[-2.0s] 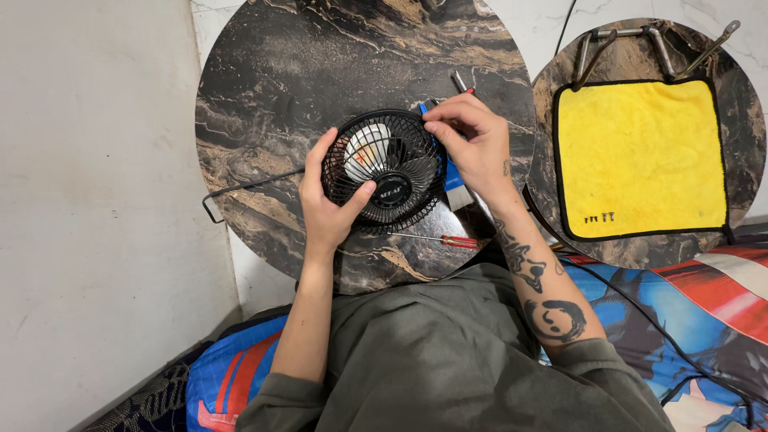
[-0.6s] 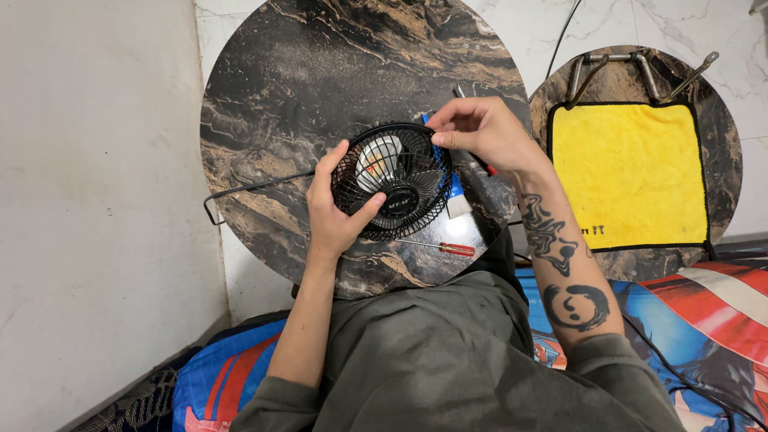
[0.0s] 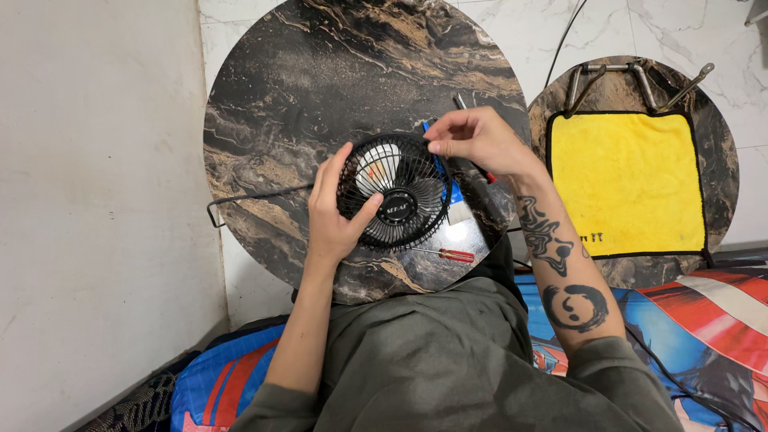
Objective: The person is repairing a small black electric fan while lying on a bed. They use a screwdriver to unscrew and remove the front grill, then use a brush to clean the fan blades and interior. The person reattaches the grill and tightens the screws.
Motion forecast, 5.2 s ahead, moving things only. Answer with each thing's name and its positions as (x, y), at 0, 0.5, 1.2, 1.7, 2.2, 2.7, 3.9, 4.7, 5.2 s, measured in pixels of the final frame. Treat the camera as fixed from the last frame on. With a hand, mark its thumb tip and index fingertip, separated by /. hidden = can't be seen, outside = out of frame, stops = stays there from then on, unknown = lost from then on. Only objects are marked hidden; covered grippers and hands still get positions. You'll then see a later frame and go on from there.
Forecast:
left hand: (380, 194)/(349, 146) (371, 192)/(346, 147) (369, 177)/(346, 141) (362, 188)/(344, 138) (345, 174)/(342, 137) (360, 179)/(349, 136) (357, 180)/(350, 137) (367, 180)/(350, 137) (368, 179)/(349, 137)
right hand: (432, 150)/(428, 141) (426, 155)/(424, 148) (444, 141)/(444, 137) (450, 150)/(450, 147) stops

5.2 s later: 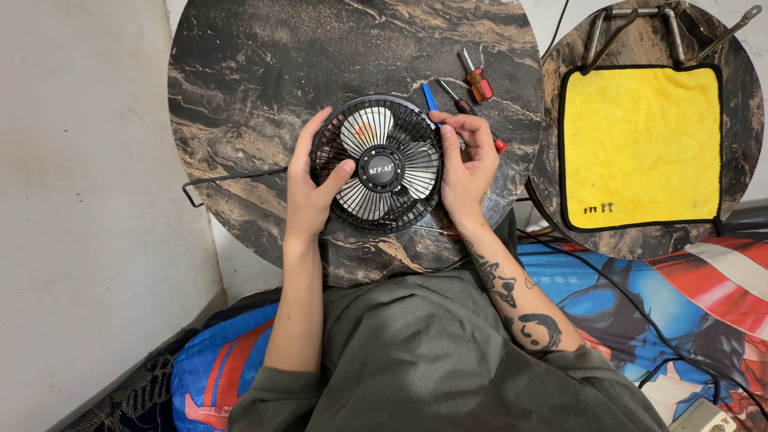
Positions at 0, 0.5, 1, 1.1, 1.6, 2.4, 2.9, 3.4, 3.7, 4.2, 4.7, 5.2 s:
small dark screw: hidden hidden hidden hidden (446, 194) (433, 197) stops
right hand: (448, 128)/(449, 123) (447, 126)/(449, 121) (448, 124)/(449, 119) (452, 125)/(453, 120) (455, 201)/(454, 194) (439, 202)/(440, 196) stops

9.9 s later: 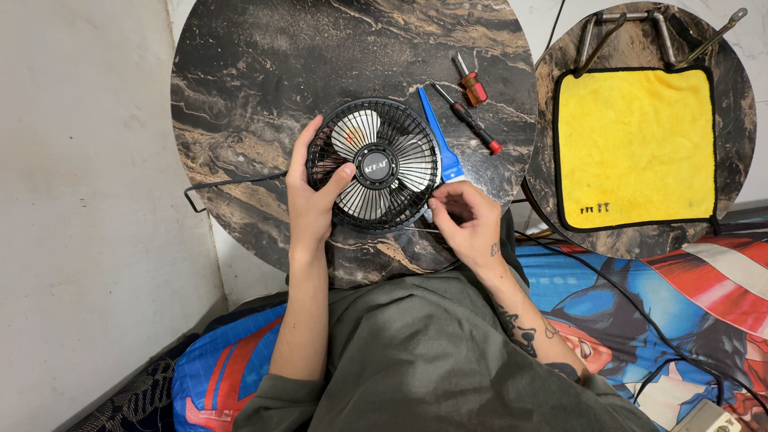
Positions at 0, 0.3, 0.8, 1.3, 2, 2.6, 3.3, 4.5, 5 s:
stubby red and amber screwdriver: (470, 83) (470, 83) (470, 83) (470, 83) (470, 83) (503, 143) (462, 192) (445, 194) (441, 190)
right hand: (432, 202)/(438, 194) (433, 202)/(436, 196) (431, 200)/(437, 195) (434, 202)/(435, 194) (480, 95)/(502, 71) (516, 149)/(520, 126) (474, 200)/(473, 176) (439, 206)/(455, 183) (452, 206)/(440, 177)

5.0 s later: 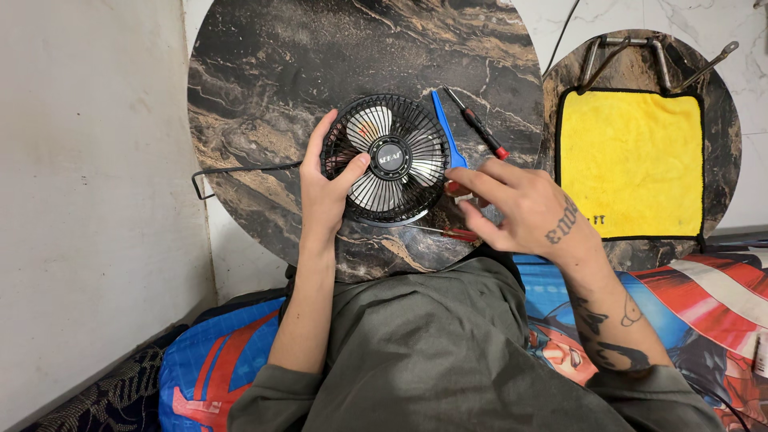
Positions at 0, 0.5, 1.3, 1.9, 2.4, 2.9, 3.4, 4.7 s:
right hand: (463, 206)/(454, 176) (444, 203)/(450, 177) (451, 198)/(463, 174) (450, 210)/(442, 168) (453, 202)/(461, 180) (466, 208)/(454, 168) (450, 201)/(452, 174) (484, 201)/(462, 186)

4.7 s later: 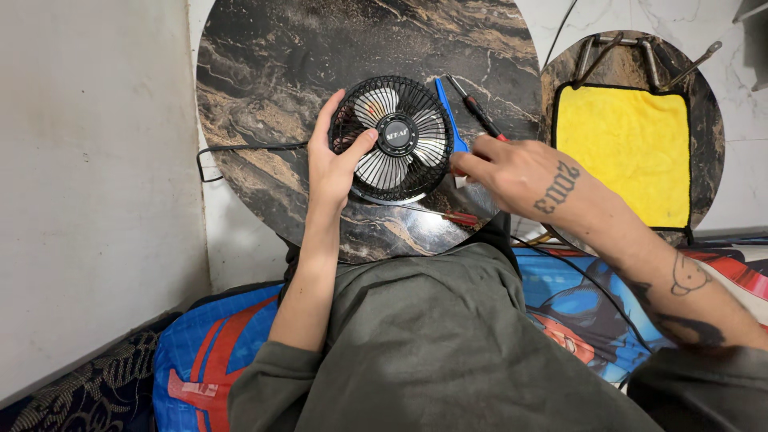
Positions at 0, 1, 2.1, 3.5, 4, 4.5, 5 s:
stubby red and amber screwdriver: (458, 169) hidden (626, 204) (598, 213) (634, 210) (514, 193) (477, 201)
left hand: (373, 132)/(348, 90) (375, 134)/(349, 90) (379, 138)/(360, 91) (368, 130)/(359, 113) (364, 155)/(336, 139) (388, 170)/(328, 130) (384, 168)/(333, 131)
right hand: (484, 179)/(463, 165) (483, 181)/(467, 164) (607, 202)/(611, 203) (586, 207)/(597, 211) (616, 201)/(613, 203) (488, 187)/(488, 179) (456, 200)/(457, 192)

